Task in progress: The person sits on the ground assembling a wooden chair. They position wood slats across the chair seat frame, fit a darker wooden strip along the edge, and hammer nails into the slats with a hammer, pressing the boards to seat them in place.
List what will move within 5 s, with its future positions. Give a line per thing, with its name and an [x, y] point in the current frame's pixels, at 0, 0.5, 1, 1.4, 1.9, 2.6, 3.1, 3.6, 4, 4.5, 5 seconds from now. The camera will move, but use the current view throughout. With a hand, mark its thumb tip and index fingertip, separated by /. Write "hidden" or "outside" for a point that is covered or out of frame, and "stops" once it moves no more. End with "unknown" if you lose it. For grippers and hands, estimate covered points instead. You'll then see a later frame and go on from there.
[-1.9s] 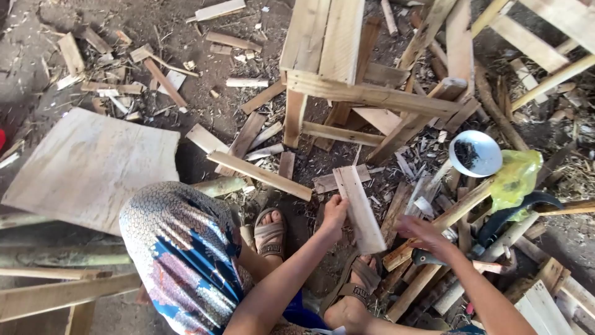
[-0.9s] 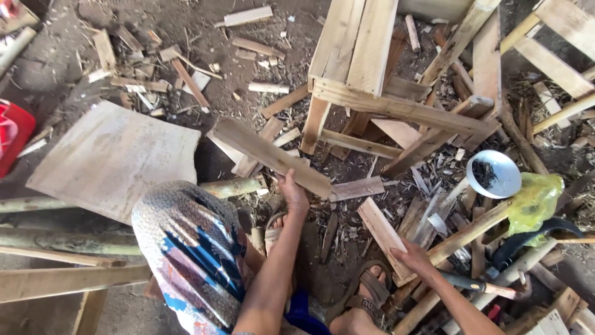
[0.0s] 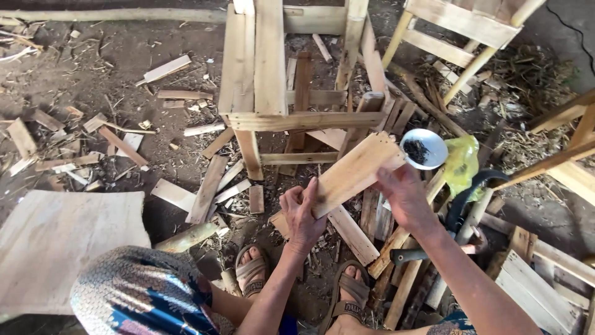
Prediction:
long wooden slat with a jagged end: [342, 181] [361, 190] [364, 224] [366, 224] [352, 248] [340, 252] [340, 252] [343, 254] [342, 254] [319, 254] [318, 252]
claw hammer with a black and orange grip: [430, 253] [430, 253] [430, 253] [430, 253] [430, 253] [430, 253] [430, 253] [430, 253] [430, 253] [436, 256] [384, 241]
left hand: [326, 207]/[317, 178] [348, 221]/[354, 196] [384, 243]/[373, 255] [377, 245]/[377, 248] [375, 229]/[379, 222] [361, 226]/[366, 218] [358, 228]/[365, 213] [359, 223]/[365, 214] [365, 209]/[363, 213] [341, 216]/[337, 216] [340, 225]/[338, 229]
right hand: [378, 170]/[380, 148] [409, 158]/[407, 147] [405, 154]/[411, 147] [410, 156]/[410, 157] [389, 173]/[384, 174] [372, 177]/[375, 184] [374, 171]/[376, 180] [433, 182]/[437, 190] [440, 245]/[440, 261] [440, 246]/[436, 252] [378, 244]/[385, 239]

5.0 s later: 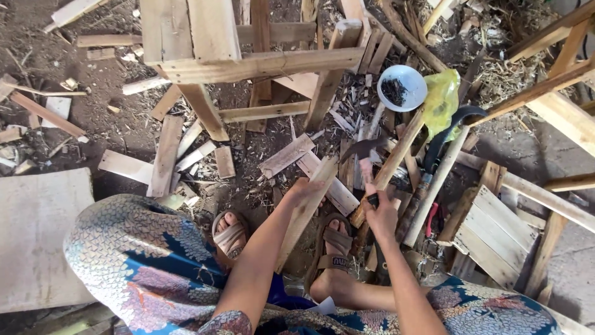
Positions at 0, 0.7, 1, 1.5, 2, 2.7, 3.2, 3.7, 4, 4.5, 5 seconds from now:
long wooden slat with a jagged end: [303, 214] [303, 212] [302, 212] [303, 212] [302, 212] [302, 213] [301, 212] [303, 209] [308, 201] [343, 203] [362, 189]
claw hammer with a black and orange grip: [374, 202] [356, 200] [351, 199] [347, 199] [349, 205] [347, 203] [345, 202] [350, 203] [366, 196] [366, 207] [376, 218]
left hand: [324, 184]/[321, 187] [321, 183]/[307, 185] [321, 184]/[307, 186] [321, 186]/[307, 188] [321, 188]/[306, 188] [320, 190]/[309, 190] [321, 189]/[306, 189] [322, 189]/[309, 190] [333, 180]/[329, 178] [354, 180]/[363, 180] [383, 179]/[375, 174]
right hand: [365, 201]/[372, 195] [353, 204]/[356, 205] [344, 196]/[349, 198] [344, 196]/[346, 198] [342, 202]/[347, 202] [343, 193]/[344, 195] [335, 201]/[339, 204] [343, 196]/[346, 196] [359, 192]/[364, 192] [366, 180]/[377, 178] [398, 151]/[417, 139]

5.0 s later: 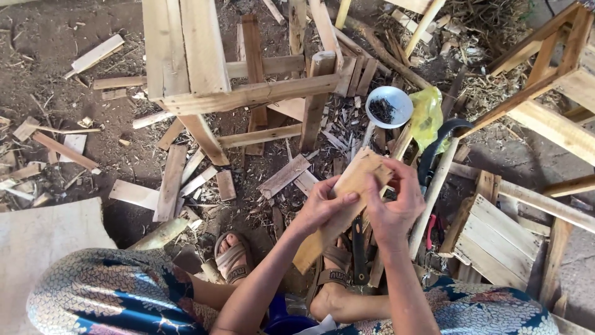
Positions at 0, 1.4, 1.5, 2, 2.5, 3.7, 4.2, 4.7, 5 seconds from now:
long wooden slat with a jagged end: [341, 209] [292, 219] [295, 218] [288, 222] [289, 221] [292, 226] [289, 223] stops
claw hammer with a black and orange grip: [358, 236] [365, 222] [368, 223] [354, 218] [346, 214] [345, 224] [338, 213] stops
left hand: [362, 199]/[355, 193] [313, 196]/[313, 181] [319, 196]/[316, 182] [304, 195]/[302, 181] [303, 196]/[301, 182] [305, 200]/[299, 199] [299, 201]/[302, 184] stops
right hand: [370, 171]/[385, 160] [357, 216]/[363, 211] [359, 214]/[369, 214] [347, 205]/[349, 214] [342, 202]/[344, 210] [328, 206]/[331, 210] [330, 199]/[332, 210] [328, 198]/[333, 206] [333, 201]/[335, 203]

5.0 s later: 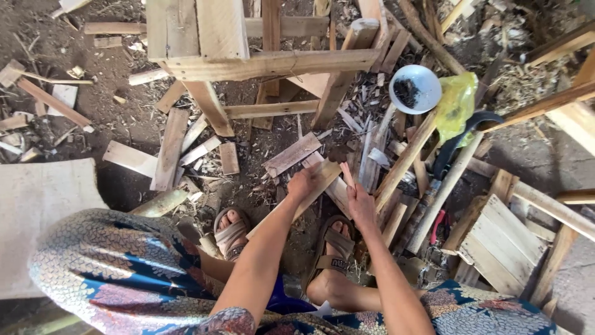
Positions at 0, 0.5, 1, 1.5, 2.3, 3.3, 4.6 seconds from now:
long wooden slat with a jagged end: [299, 204] [326, 197] [356, 234] [369, 241] [375, 252] [351, 241] [320, 218]
claw hammer with a black and orange grip: [358, 202] [384, 212] [432, 293] [432, 293] [432, 293] [373, 222] [503, 189]
left hand: [318, 181]/[320, 166] [346, 168]/[349, 150] [362, 200]/[374, 211] [393, 240]/[416, 183] [391, 230]/[408, 222] [367, 189]/[399, 191] [344, 186]/[355, 138]
right hand: [353, 189]/[354, 190] [382, 200]/[393, 194] [440, 175]/[430, 157] [433, 193]/[441, 179] [419, 202]/[443, 177] [362, 218]/[378, 211] [501, 162]/[465, 179]

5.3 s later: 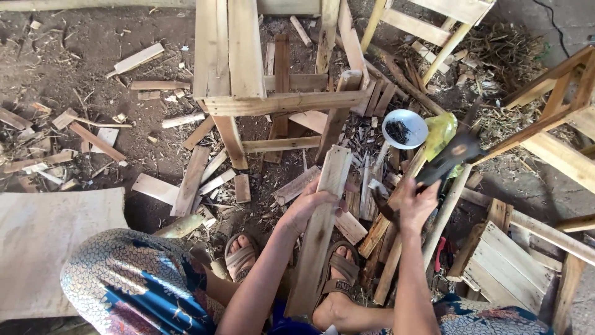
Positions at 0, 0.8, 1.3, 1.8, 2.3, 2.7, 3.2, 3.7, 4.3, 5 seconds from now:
long wooden slat with a jagged end: [319, 231] [309, 236] [325, 237] [335, 253] [343, 247] [338, 253] [357, 261] [339, 236] [317, 249] [317, 249]
claw hammer with a black and orange grip: [430, 176] [449, 180] [461, 167] [495, 192] [486, 180] [494, 183] [491, 211] [487, 194] [485, 194] [460, 219]
left hand: [335, 200]/[341, 166] [331, 203]/[338, 185] [350, 217]/[361, 185] [374, 225]/[380, 211] [368, 201]/[376, 196] [369, 209]/[377, 214] [358, 201]/[371, 216] [347, 182]/[346, 176] [361, 180]/[369, 204] [377, 165]/[375, 167]
right hand: [407, 174]/[431, 169] [422, 177]/[413, 203] [424, 168]/[413, 199] [467, 177]/[442, 200] [445, 178]/[430, 209] [454, 176]/[436, 205] [458, 190]/[431, 211] [454, 184]/[437, 210] [452, 186]/[436, 213] [425, 215]/[422, 234]

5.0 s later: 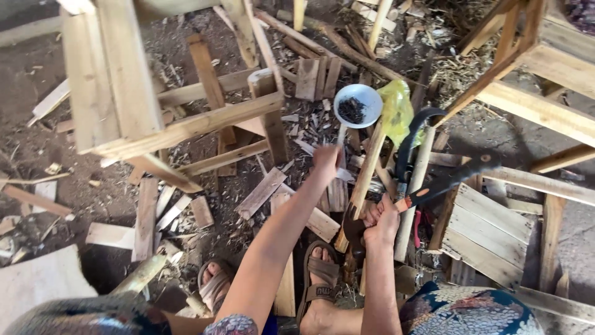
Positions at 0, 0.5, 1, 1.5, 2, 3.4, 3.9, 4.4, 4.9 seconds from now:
long wooden slat with a jagged end: [284, 256] [279, 260] [275, 247] [248, 265] [217, 274] [96, 111] [104, 110] [100, 113] [110, 285]
claw hammer with a black and orange grip: [420, 194] [405, 183] [411, 180] [407, 184] [418, 190] [358, 168] [349, 136] [358, 192] [361, 228]
left hand: [336, 148]/[334, 151] [284, 212]/[262, 213] [295, 212]/[293, 213] [296, 227]/[302, 207] [282, 222]/[303, 207] [252, 113]/[245, 69] [249, 106]/[244, 65] [251, 105]/[245, 65] [264, 148]/[266, 84]
right hand: [389, 193]/[389, 216] [375, 188]/[371, 211] [380, 182]/[377, 210] [363, 190]/[345, 208] [375, 194]/[337, 204] [317, 128]/[310, 112] [298, 94]/[291, 75] [332, 134]/[351, 79] [343, 193]/[339, 181]

